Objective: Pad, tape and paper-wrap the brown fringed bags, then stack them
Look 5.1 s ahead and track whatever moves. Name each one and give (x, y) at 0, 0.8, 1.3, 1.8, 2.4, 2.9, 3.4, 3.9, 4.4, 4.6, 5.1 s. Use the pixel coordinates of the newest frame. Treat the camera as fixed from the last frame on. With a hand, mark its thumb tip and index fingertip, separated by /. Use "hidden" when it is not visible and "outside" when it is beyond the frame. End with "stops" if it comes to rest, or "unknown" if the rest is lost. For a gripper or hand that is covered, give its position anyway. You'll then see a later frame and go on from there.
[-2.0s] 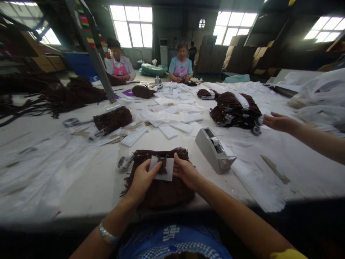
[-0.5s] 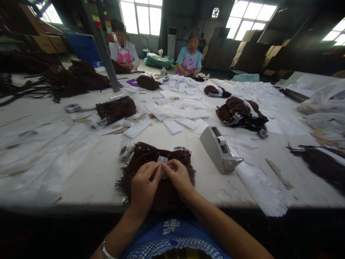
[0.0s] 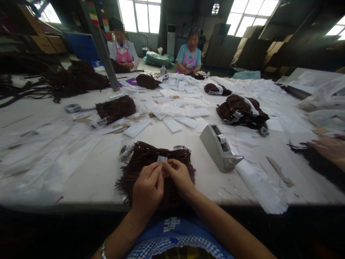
white foam pad: (161, 163) (160, 167) (155, 167) (155, 168) (154, 169) (156, 167) (156, 167) (155, 168) (158, 171) (157, 170) (156, 168)
piece of clear tape: hidden hidden hidden hidden (240, 158) (239, 160) (164, 165) (159, 164) hidden hidden hidden
left hand: (160, 173)/(165, 164) (165, 166)/(162, 163) (160, 168)/(155, 164) (160, 168)/(155, 164) (159, 169)/(154, 165) (161, 168)/(157, 162) (161, 168)/(159, 163) (159, 169)/(159, 164) (160, 169)/(157, 165) (160, 168)/(154, 165) (160, 170)/(153, 164)
right hand: (163, 163)/(164, 165) (163, 163)/(160, 162) (238, 148)/(235, 148) (246, 151)/(240, 153) (247, 166)/(243, 167) (235, 168)/(236, 169) (168, 168)/(166, 168) (159, 163)/(165, 172) (164, 165)/(162, 172) (166, 166)/(162, 170) (235, 150)/(235, 146)

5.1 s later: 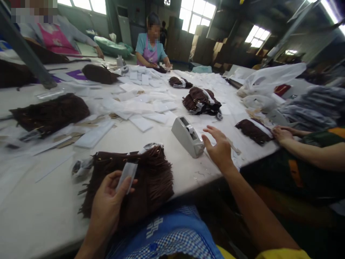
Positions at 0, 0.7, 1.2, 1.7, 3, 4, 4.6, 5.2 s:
brown fringed bag: (131, 183) (131, 183) (131, 183) (131, 183) (131, 183) (131, 159) (126, 156) (126, 157)
white foam pad: (127, 177) (126, 178) (126, 177) (129, 176) (128, 175) (128, 145) (124, 142) (123, 143)
piece of clear tape: hidden (203, 139) (206, 145) (174, 163) hidden hidden hidden hidden
left hand: (132, 178)/(123, 173) (132, 178)/(123, 173) (131, 179)/(123, 173) (132, 180)/(124, 173) (131, 182)/(126, 170) (127, 185)/(132, 170) (70, 187)/(74, 173) (115, 187)/(126, 171)
right hand: (201, 138)/(200, 133) (209, 139)/(207, 139) (207, 146)/(206, 148) (178, 165)/(175, 161) (130, 183)/(135, 153) (163, 166)/(151, 161) (163, 155)/(155, 155) (156, 171)/(140, 165)

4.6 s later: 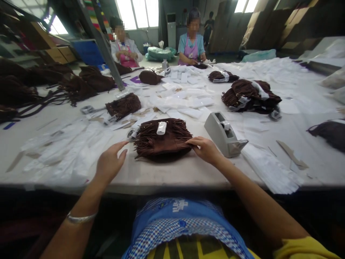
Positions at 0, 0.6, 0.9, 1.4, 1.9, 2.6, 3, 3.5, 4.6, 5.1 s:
brown fringed bag: (162, 140) (162, 139) (162, 140) (161, 148) (161, 149) (163, 145) stops
white foam pad: (162, 128) (162, 128) (161, 126) (164, 135) (159, 134) (161, 134) (161, 134) (161, 134) (161, 134) (163, 136)
white wrapping paper strip: hidden hidden hidden hidden hidden (178, 97) (169, 99) (167, 99) (154, 153) (160, 168)
left hand: (129, 150)/(131, 143) (153, 158)/(162, 149) (160, 162)/(164, 157) (167, 163)/(169, 150) (166, 155)/(165, 141) (174, 156)/(175, 142) (173, 155)/(174, 143) (172, 158)/(174, 146) (156, 165)/(168, 156) (146, 161)/(165, 151)
right hand: (192, 145)/(185, 143) (184, 155)/(172, 145) (172, 165)/(166, 156) (172, 144)/(171, 146) (167, 138)/(165, 129) unknown

